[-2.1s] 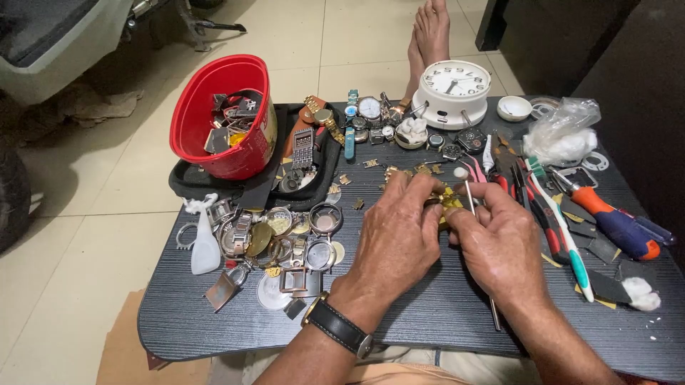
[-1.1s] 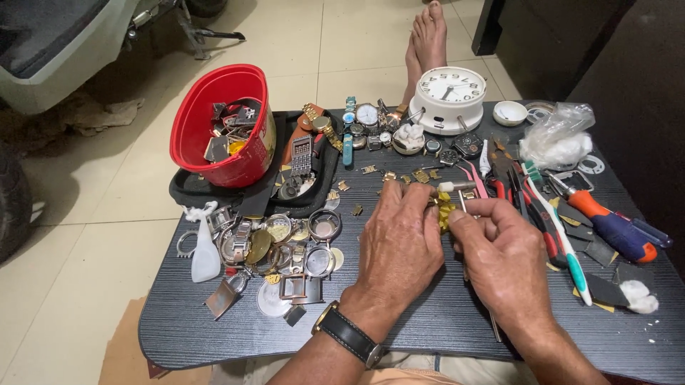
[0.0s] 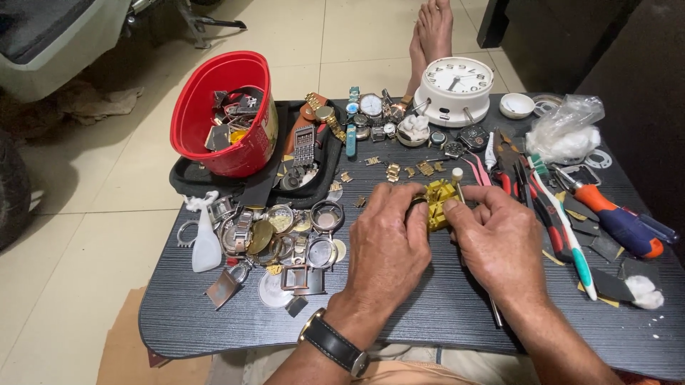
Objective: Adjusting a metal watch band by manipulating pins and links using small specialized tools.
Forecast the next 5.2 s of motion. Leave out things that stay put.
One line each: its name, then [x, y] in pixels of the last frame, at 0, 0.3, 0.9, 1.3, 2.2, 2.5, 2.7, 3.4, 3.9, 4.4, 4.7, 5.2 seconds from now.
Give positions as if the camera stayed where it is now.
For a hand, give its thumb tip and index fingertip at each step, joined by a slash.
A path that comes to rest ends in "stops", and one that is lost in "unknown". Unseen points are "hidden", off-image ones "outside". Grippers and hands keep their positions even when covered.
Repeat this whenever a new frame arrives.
yellow watch band holder block: [439, 203] [444, 203] [442, 204] [445, 201] [444, 195] [442, 193] [431, 190] [452, 194] stops
gold watch with metal band: [420, 200] [424, 201] [424, 200] [424, 199] [420, 200] [417, 202] [398, 191] [353, 183] [374, 188] stops
small watchmaker's hammer: [462, 203] [463, 203] [462, 202] [465, 203] [461, 202] [494, 227] stops
left hand: [414, 205]/[422, 190] [421, 206]/[429, 193] [421, 205]/[427, 189] [425, 207]/[427, 190] [418, 209]/[424, 191] [416, 209]/[422, 194] [400, 191]/[401, 178] [362, 174]/[355, 161] [387, 188]/[380, 173] [383, 184]/[374, 172] stops
right hand: [454, 207]/[462, 198] [455, 208]/[461, 199] [454, 210]/[461, 199] [457, 213]/[464, 205] [470, 228]/[462, 197] [466, 227]/[459, 194] [457, 212]/[455, 195] [368, 227]/[369, 182] [409, 226]/[417, 231] [414, 239]/[423, 255] [417, 244]/[430, 262] [418, 251]/[424, 261]

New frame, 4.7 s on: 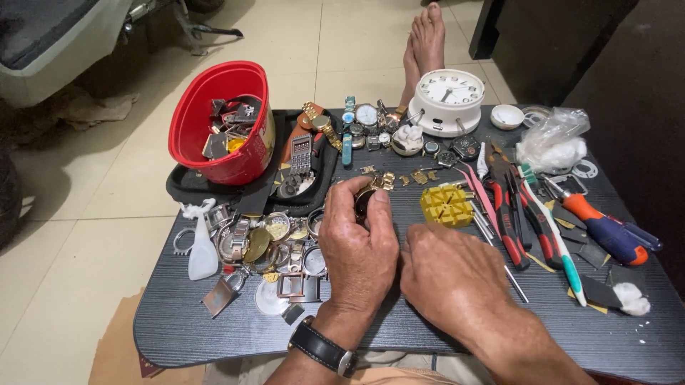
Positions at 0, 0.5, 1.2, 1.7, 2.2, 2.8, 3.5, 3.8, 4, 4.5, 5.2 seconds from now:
yellow watch band holder block: [446, 205] [446, 205] [446, 205] [440, 204] [447, 199] [438, 197] [432, 208] stops
gold watch with metal band: [367, 199] [367, 199] [390, 200] [406, 207] [415, 206] [420, 205] [419, 202] [419, 201] [418, 201] [407, 209] [405, 207]
thin metal pin punch: hidden hidden [451, 198] [457, 202] [467, 200] [454, 207] [440, 200] [441, 203] [442, 202] [444, 201] [430, 203]
left hand: [379, 198]/[372, 184] [381, 197]/[372, 185] [399, 200]/[397, 187] [414, 208]/[415, 195] [432, 201]/[431, 194] [428, 203]/[430, 195] [425, 213]/[422, 202] [420, 208]/[418, 194] [420, 210]/[417, 195] [417, 210]/[420, 196] [412, 210]/[415, 197]
right hand: [413, 253]/[425, 270] [413, 259]/[419, 269] [451, 227]/[457, 197] [460, 227]/[463, 200] [454, 208]/[467, 194] [444, 215]/[444, 202] [451, 214]/[446, 211] [453, 216]/[449, 212] [453, 217]/[450, 212] [458, 216]/[453, 206] [444, 216]/[440, 209]

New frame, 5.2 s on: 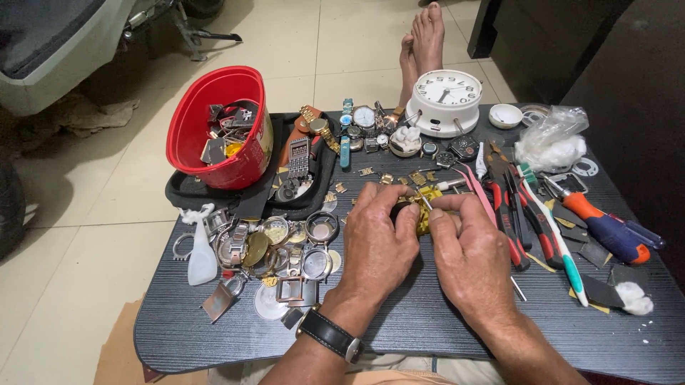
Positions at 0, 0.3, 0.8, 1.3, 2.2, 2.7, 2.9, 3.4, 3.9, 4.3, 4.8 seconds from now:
right hand: [441, 216]/[437, 209] [438, 215]/[434, 211] [441, 219]/[436, 218] [443, 220]/[438, 218] [445, 216]/[438, 210] [442, 216]/[437, 213] [439, 218]/[434, 212] [435, 220]/[431, 218] [437, 221]/[433, 221] stops

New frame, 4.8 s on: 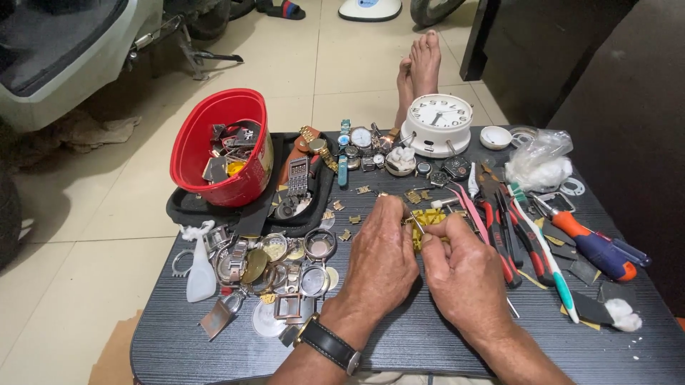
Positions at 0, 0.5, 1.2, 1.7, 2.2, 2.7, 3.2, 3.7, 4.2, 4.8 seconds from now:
right hand: [432, 241]/[429, 243] [431, 241]/[429, 243] [440, 239]/[436, 238] [438, 241]/[434, 240] [434, 245]/[431, 246] [435, 242]/[431, 242] [434, 245]/[432, 246] [440, 244]/[436, 242] [438, 242]/[440, 239] [443, 232]/[440, 246]

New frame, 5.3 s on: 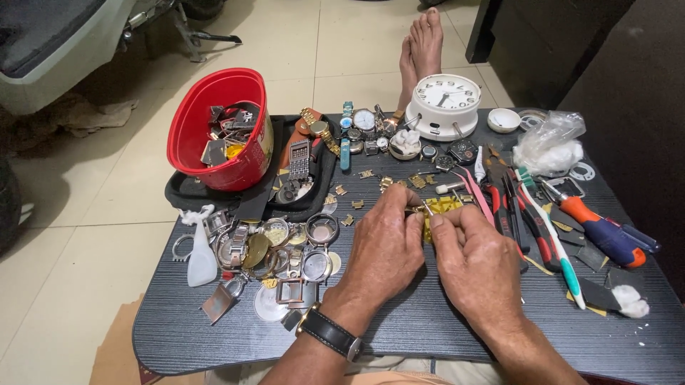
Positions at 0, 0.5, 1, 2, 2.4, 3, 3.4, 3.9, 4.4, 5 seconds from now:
gold watch with metal band: [413, 209] [413, 210] [412, 210] [410, 212] [411, 211] [416, 218] [420, 219] [420, 219] [422, 222] [425, 221]
thin metal pin punch: [428, 210] [426, 210] [429, 210] [432, 210] [431, 211] [453, 215] [458, 211] [461, 211] [462, 210] [465, 207]
left hand: [416, 218]/[415, 209] [413, 218]/[415, 211] [417, 217]/[416, 211] [420, 218]/[420, 212] [418, 220]/[417, 208] [423, 225]/[432, 219] [431, 227]/[430, 220] [429, 228]/[434, 220] stops
right hand: [440, 223]/[440, 236] [439, 224]/[440, 236] [442, 220]/[440, 235] [442, 222]/[440, 234] [440, 223]/[440, 236] [437, 222]/[434, 220] [449, 222]/[443, 227] stops

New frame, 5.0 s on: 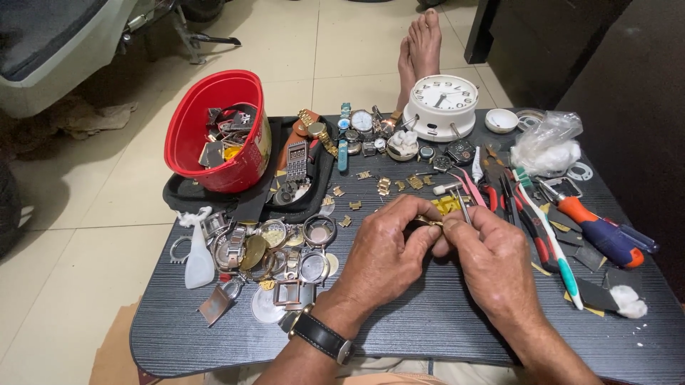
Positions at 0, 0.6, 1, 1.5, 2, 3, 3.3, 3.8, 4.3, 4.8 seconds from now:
gold watch with metal band: [423, 222] [421, 223] [418, 223] [414, 221] [414, 225] [414, 225] [414, 225] [415, 228] [411, 224] [402, 216]
thin metal pin punch: [463, 207] [467, 205] [466, 203] [471, 217] [470, 218] [470, 219] [470, 219] [474, 222] [478, 220] [485, 212]
left hand: [429, 232]/[436, 222] [432, 232]/[437, 221] [432, 226]/[436, 210] [420, 217]/[427, 213] [422, 221]/[428, 219] [423, 222]/[428, 217] [423, 222]/[428, 216] [429, 237]/[426, 223] [423, 230]/[424, 218] [414, 220]/[417, 210]
right hand: [449, 221]/[439, 231] [451, 226]/[438, 241] [454, 219]/[440, 235] [437, 237]/[433, 220] [438, 244]/[436, 232] [437, 243]/[436, 235] [436, 244]/[435, 236] [443, 236]/[445, 214] [443, 233]/[447, 213] [461, 225]/[473, 206]

